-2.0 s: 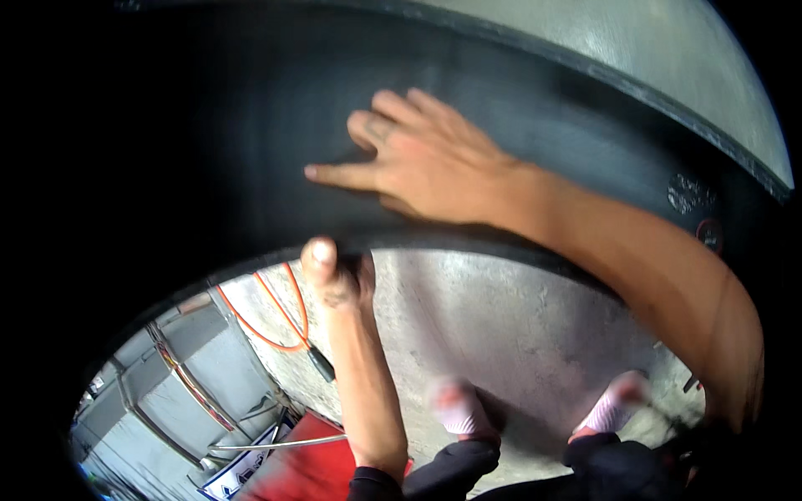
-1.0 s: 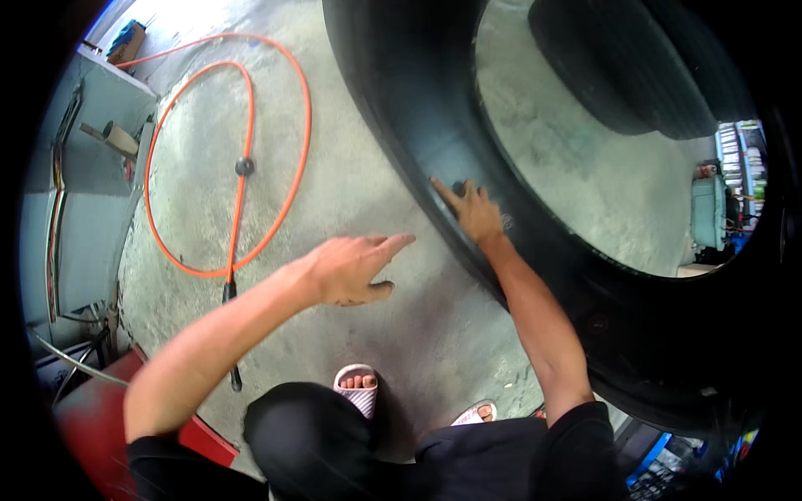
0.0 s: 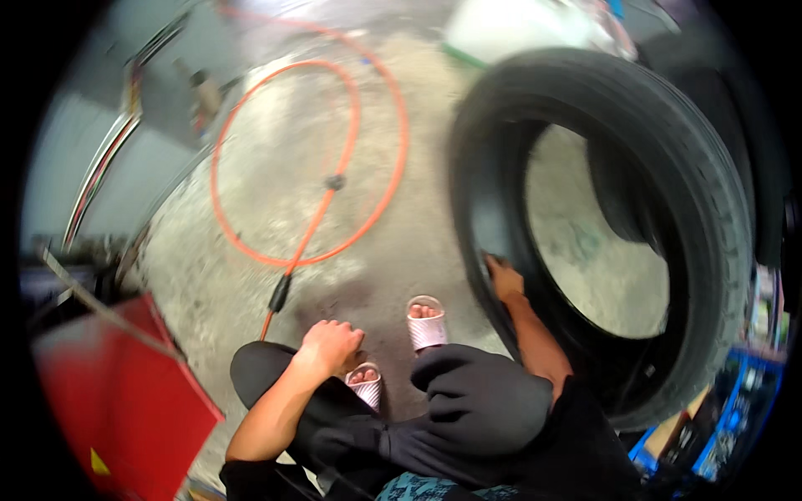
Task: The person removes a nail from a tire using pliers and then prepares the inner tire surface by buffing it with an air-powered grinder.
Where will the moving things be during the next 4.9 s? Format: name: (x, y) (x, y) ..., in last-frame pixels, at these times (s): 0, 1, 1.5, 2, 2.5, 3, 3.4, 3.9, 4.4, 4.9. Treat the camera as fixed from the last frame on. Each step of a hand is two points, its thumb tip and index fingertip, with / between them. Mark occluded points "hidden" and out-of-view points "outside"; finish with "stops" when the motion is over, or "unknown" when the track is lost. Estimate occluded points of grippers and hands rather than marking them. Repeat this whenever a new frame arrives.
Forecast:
black car tire: (601, 232) (606, 254) stops
orange air hose: (331, 188) (348, 211) (353, 185) (315, 207) (328, 206) (363, 183) (366, 176) (374, 159) (384, 164) (368, 182)
black and red air grinder: hidden hidden hidden hidden hidden hidden hidden hidden (206, 207) (250, 288)
left hand: (359, 355)/(352, 343) (280, 332)/(272, 338) (141, 294)/(141, 282) outside/(274, 480) unknown
right hand: (493, 271)/(484, 255) (293, 301)/(273, 290) (249, 309)/(215, 277) (85, 335)/(91, 344) (164, 371)/(162, 359) (201, 319)/(205, 318) (208, 300)/(219, 307) (146, 247)/(146, 229) (333, 153)/(313, 155) (343, 256)/(324, 243)

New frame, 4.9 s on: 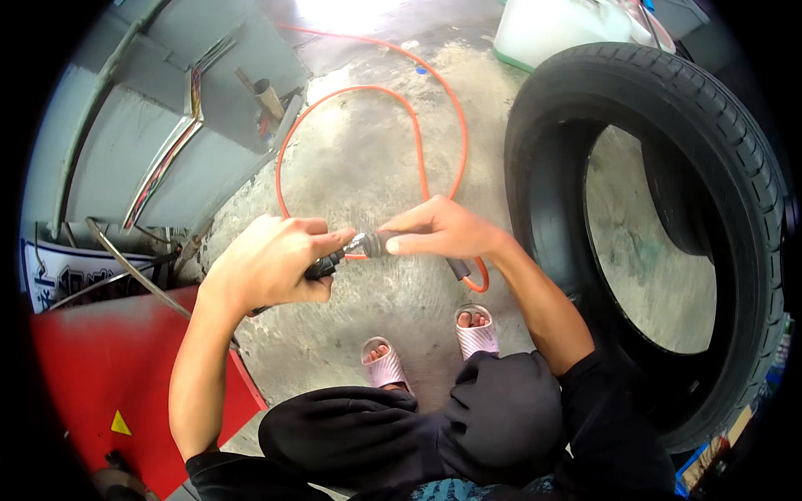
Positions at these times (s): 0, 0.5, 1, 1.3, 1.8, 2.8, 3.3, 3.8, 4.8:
black car tire: (652, 238) (652, 238) (652, 238) (652, 238) (652, 238) (665, 252) (659, 228) (631, 274) (684, 294)
orange air hose: (424, 185) (434, 195) (462, 199) (477, 204) (492, 203) (484, 177) (475, 186) (374, 110) (453, 190)
black and red air grinder: (301, 273) (314, 307) (308, 264) (311, 242) (387, 243) (554, 226) (550, 247) hidden hidden
left hand: (314, 283)/(348, 234) (323, 318)/(358, 263) (203, 226)/(153, 196) (210, 153)/(243, 131) (320, 126)/(341, 97) (577, 119)/(558, 43) (563, 132)/(531, 58) (541, 257)/(604, 105) (603, 422)/(656, 328)
right hand: (393, 249)/(376, 238) (375, 302)/(366, 291) (358, 307)/(341, 291) (354, 307)/(345, 280) (401, 318)/(389, 285) (562, 207)/(552, 217) (545, 260)/(558, 239) (551, 334)/(558, 323) (703, 343)/(702, 347)

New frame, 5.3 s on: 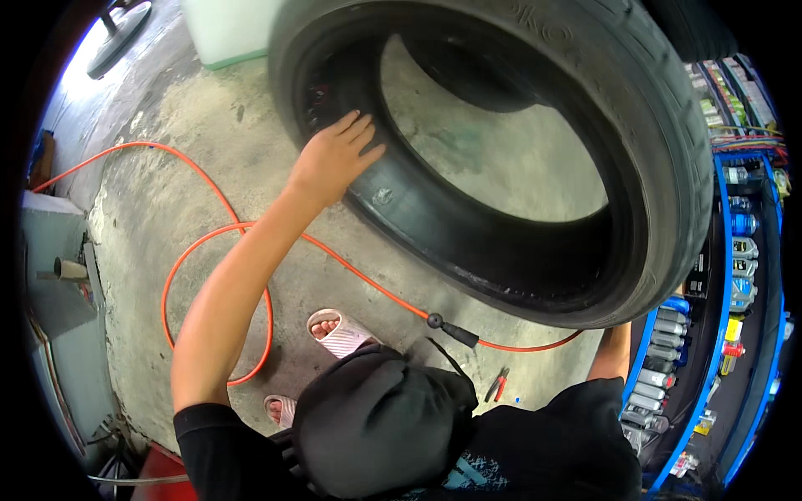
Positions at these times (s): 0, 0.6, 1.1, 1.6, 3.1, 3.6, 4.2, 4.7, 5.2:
black car tire: (495, 157) (462, 133) (390, 128) (332, 143) (411, 130) (405, 137) (419, 159) (424, 166) (430, 163)
orange air hose: (257, 228) (252, 233) (270, 332) (269, 336) (261, 261) (304, 260) (292, 316) (299, 301) (296, 295)
black and red air grinder: hidden (450, 322) (436, 292) (405, 254) (393, 291) (403, 305) (418, 324) (381, 240) (366, 230)
left hand: (344, 176)/(378, 143) (313, 221)/(308, 221) (259, 282)/(259, 264) (248, 301)/(247, 303) (191, 160)/(117, 112) (185, 160)/(108, 125) (186, 180)/(98, 138) (189, 193)/(98, 154) (192, 179)/(108, 138)
right hand: (610, 250)/(608, 262) (449, 333)/(450, 306) (437, 315)/(441, 273) (420, 278)/(415, 240) (392, 315)/(400, 289) (497, 426)/(503, 409) (423, 327)/(417, 304) (384, 258)/(389, 222) (367, 250)/(366, 210)

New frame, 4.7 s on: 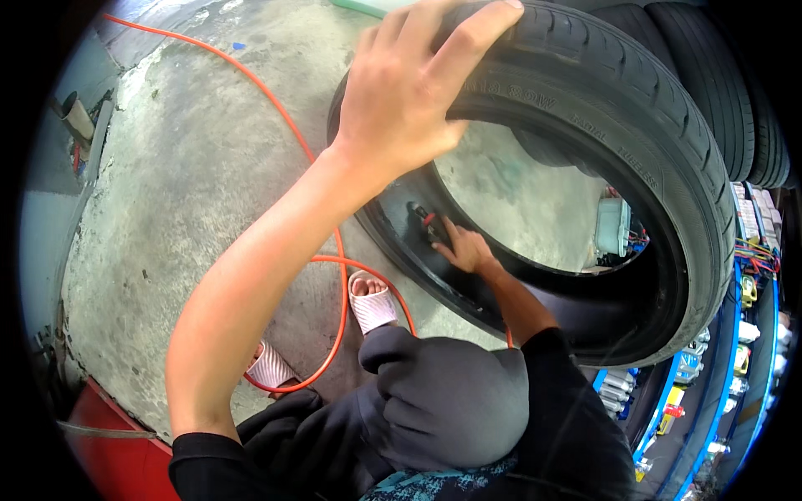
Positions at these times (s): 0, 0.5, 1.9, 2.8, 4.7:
black car tire: (539, 182) (554, 184) (554, 196) (585, 202) (583, 194)
black and red air grinder: (436, 229) (428, 215) (440, 231) (432, 235) (432, 232)
left hand: (463, 94)/outside (464, 85)/outside (495, 91)/(572, 40) (483, 91)/(521, 3) (486, 92)/(546, 15)
right hand: (436, 246)/(447, 216) (424, 233)/(433, 197) (437, 245)/(446, 220) (433, 245)/(438, 221) (433, 242)/(439, 217)

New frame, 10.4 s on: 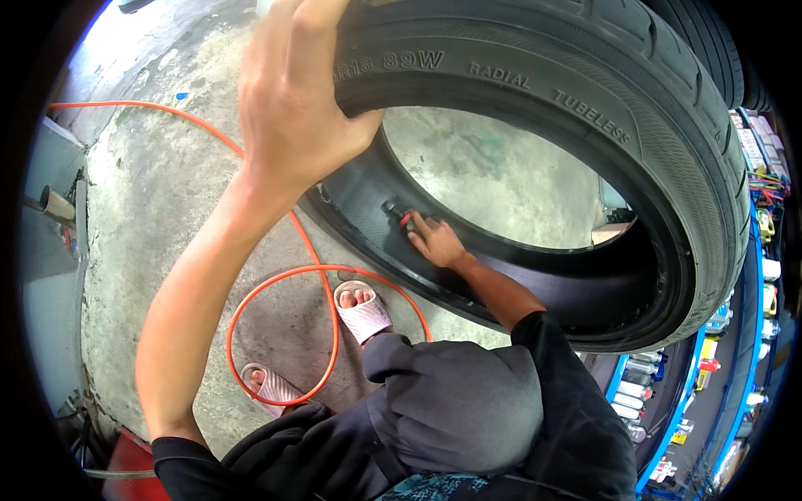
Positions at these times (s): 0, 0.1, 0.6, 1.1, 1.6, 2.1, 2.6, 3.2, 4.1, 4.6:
black and red air grinder: (411, 224) (414, 220) (414, 218) (412, 217) (417, 223) (425, 234) (422, 229) (418, 231) (417, 226) (409, 224)
right hand: (411, 236)/(414, 211) (413, 229)/(419, 205) (411, 229)/(416, 204) (408, 229)/(414, 205) (418, 235)/(421, 211) (426, 244)/(428, 219) (423, 238)/(427, 214) (419, 242)/(423, 218) (417, 236)/(420, 213) (411, 231)/(416, 209)

